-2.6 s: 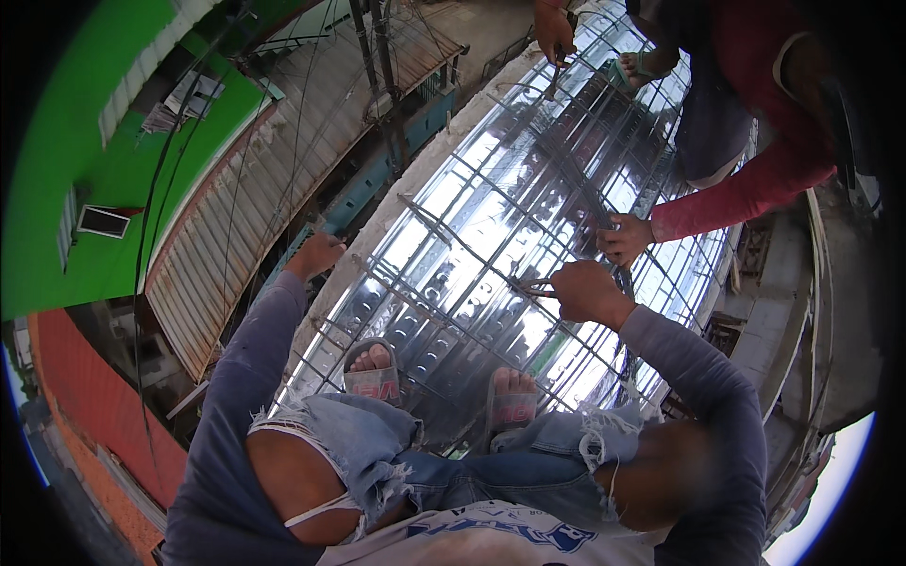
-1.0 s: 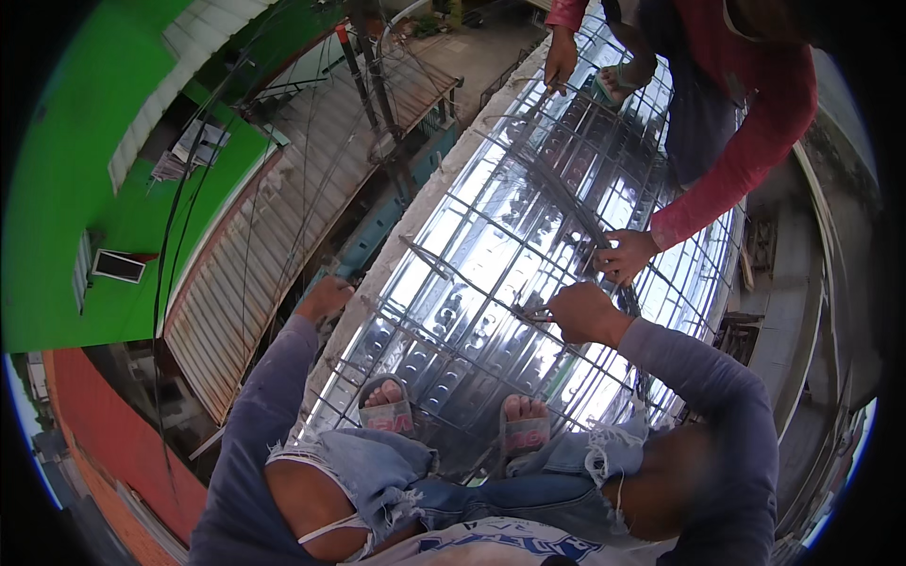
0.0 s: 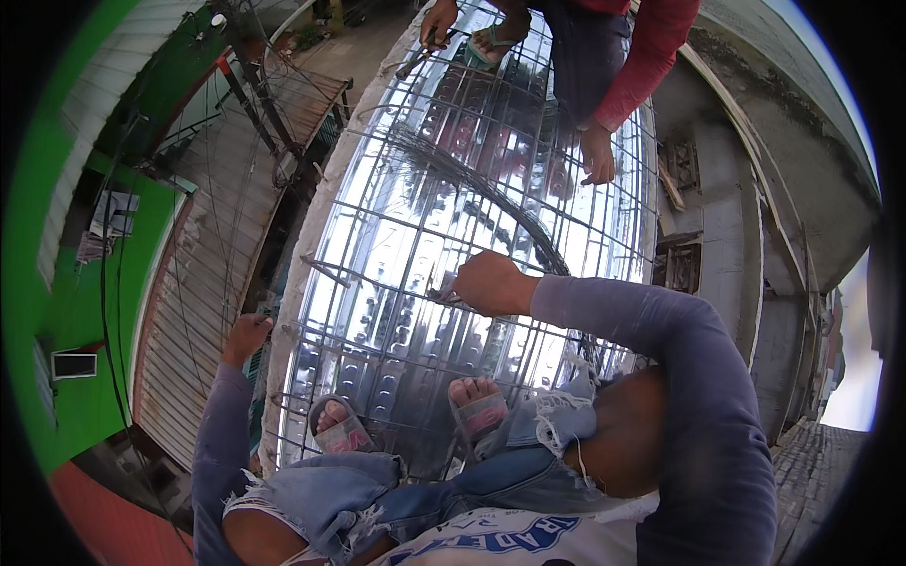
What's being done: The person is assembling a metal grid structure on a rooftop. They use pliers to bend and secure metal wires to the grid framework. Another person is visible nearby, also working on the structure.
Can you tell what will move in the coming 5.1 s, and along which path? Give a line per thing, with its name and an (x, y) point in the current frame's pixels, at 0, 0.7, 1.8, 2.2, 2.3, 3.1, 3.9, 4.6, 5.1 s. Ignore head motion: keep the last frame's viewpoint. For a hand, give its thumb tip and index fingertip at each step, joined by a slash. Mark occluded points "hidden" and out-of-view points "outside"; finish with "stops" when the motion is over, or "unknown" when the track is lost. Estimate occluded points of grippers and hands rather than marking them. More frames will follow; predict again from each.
steel pliers with red-banded handles: (453, 297) (463, 291) (385, 275) (383, 283) (383, 281) (385, 265) (350, 266) (347, 261) (342, 264)
left hand: (273, 321)/(270, 327) (277, 320)/(275, 322) (328, 267)/(335, 292) (336, 262)/(356, 280) (339, 262)/(359, 281) (351, 256)/(364, 273) (353, 253)/(364, 275) (360, 249)/(375, 269) (358, 249)/(363, 279)
right hand: (485, 296)/(484, 294) (491, 295)/(492, 287) (431, 267)/(391, 247) (432, 275)/(394, 257) (433, 277)/(398, 259) (418, 267)/(396, 249) (376, 258)/(360, 244) (358, 234)/(357, 235) (348, 236)/(353, 235)

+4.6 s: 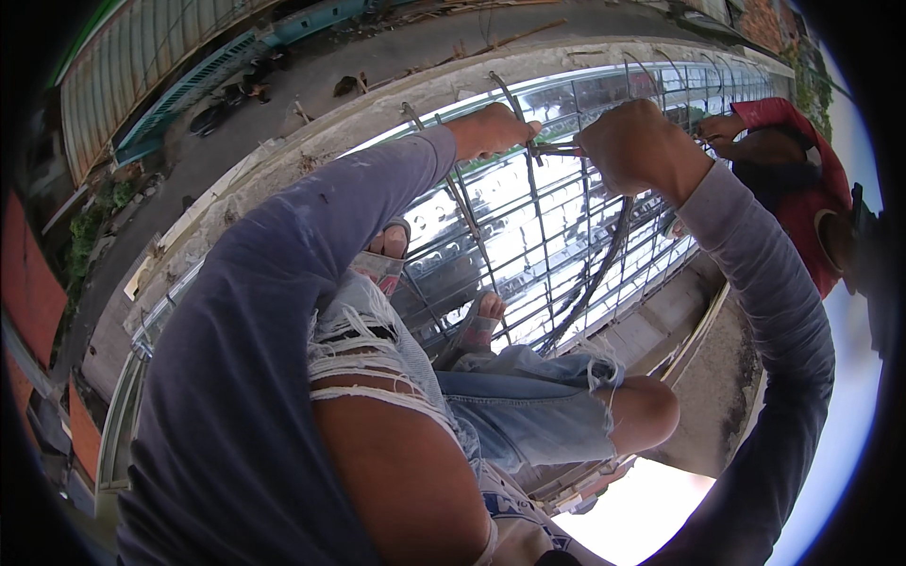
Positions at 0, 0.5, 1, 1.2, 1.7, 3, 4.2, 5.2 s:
left hand: (540, 128)/(520, 147) (542, 128)/(512, 147) (543, 133)/(522, 146) (535, 132)/(514, 142) (523, 129)/(503, 132) (551, 109)/(567, 104) (564, 151)/(583, 162) (549, 141)/(566, 145)
right hand: (613, 162)/(600, 151) (612, 156)/(595, 144) (615, 169)/(620, 158) (602, 170)/(607, 161) (589, 176)/(589, 165) (566, 167)/(576, 150) (562, 198)/(571, 181) (556, 199)/(568, 183)

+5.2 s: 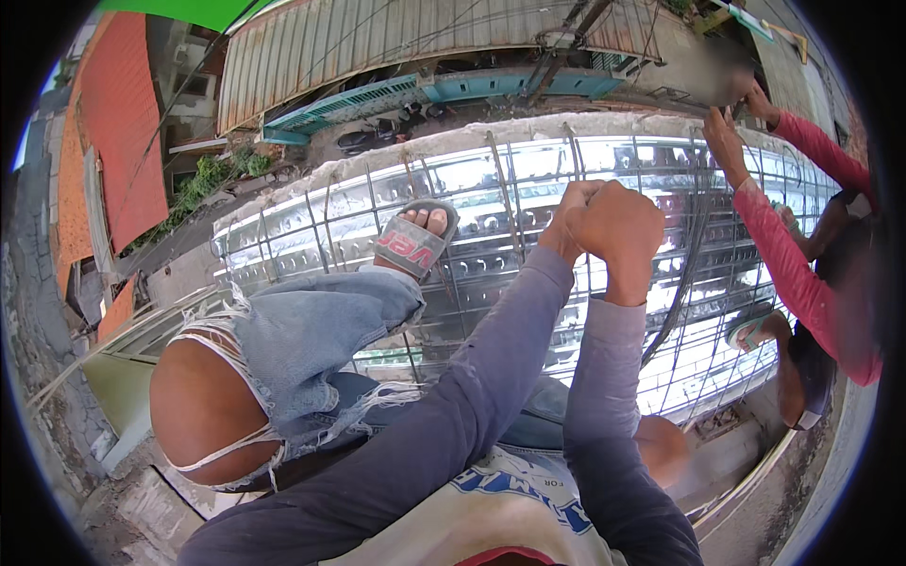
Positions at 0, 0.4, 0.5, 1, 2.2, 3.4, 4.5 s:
steel pliers with red-banded handles: hidden hidden hidden (624, 192) (629, 270) (568, 326) (568, 326)
thin strand of tie wire: hidden hidden hidden hidden hidden (527, 429) (571, 435)
left hand: (607, 189)/(622, 193) (603, 168)/(627, 174) (605, 180)/(624, 189) (614, 184)/(619, 194) (653, 288)/(649, 291) (655, 290)/(644, 287) (594, 273)/(589, 264)
right hand: (589, 217)/(608, 214) (599, 196)/(622, 192) (607, 199)/(631, 195) (647, 208)/(649, 195) (629, 321)/(633, 326) (525, 426)/(515, 428) (571, 441)/(566, 440)

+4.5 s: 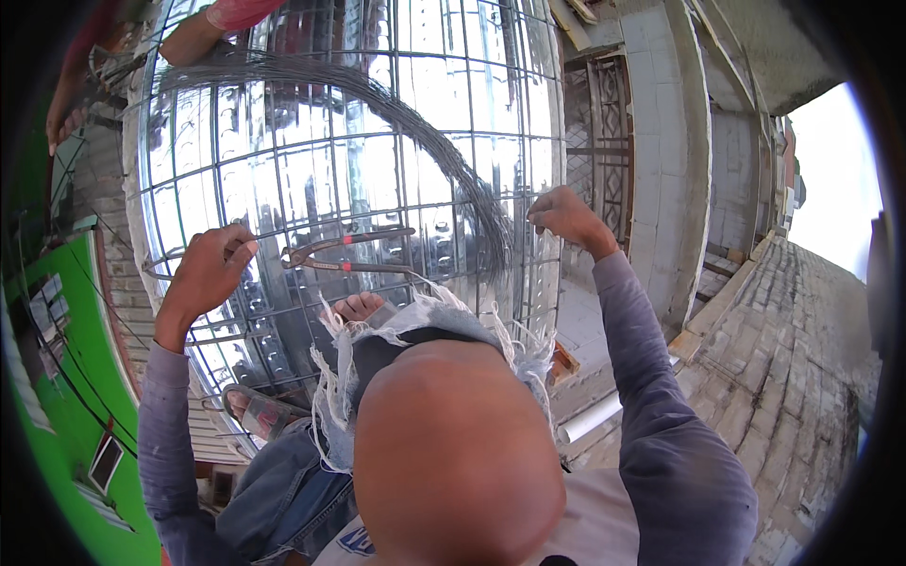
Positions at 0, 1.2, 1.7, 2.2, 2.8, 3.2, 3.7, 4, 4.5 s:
thin strand of tie wire: (528, 216) hidden hidden (154, 96) hidden hidden hidden hidden hidden
left hand: (251, 248)/(251, 245) (419, 155)/(429, 117) (467, 117)/(473, 152) (154, 183)/(199, 225) unknown
right hand: (536, 218)/(535, 222) (668, 349)/(673, 347) (613, 184)/(606, 178) unknown

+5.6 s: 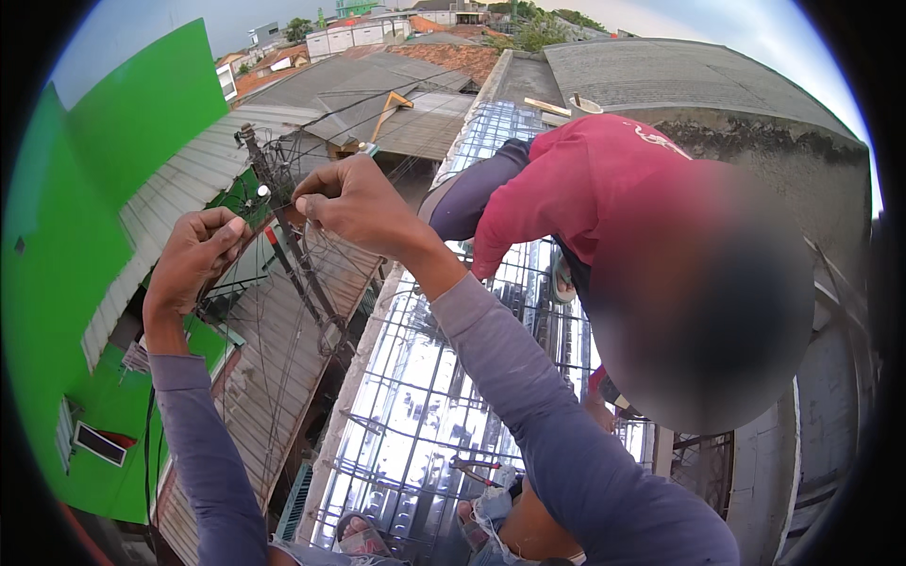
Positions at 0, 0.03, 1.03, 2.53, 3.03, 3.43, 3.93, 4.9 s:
thin strand of tie wire: (272, 212) (272, 210) (276, 161) (285, 198) (199, 218) (210, 259) (213, 241) (217, 257)
left hand: (244, 218)/(244, 238) (241, 217)/(241, 236) (239, 191)/(252, 190) (226, 152)/(236, 152) (87, 198)/(84, 202) (96, 235)/(96, 247) (100, 255)/(103, 263) (149, 192)/(161, 190)
right hand: (301, 207)/(297, 208) (302, 203)/(298, 203) (308, 122)/(301, 136) (303, 216)/(307, 211) (285, 227)/(301, 222) (292, 257)/(310, 267) (293, 225)/(305, 254) (237, 277)/(274, 275)

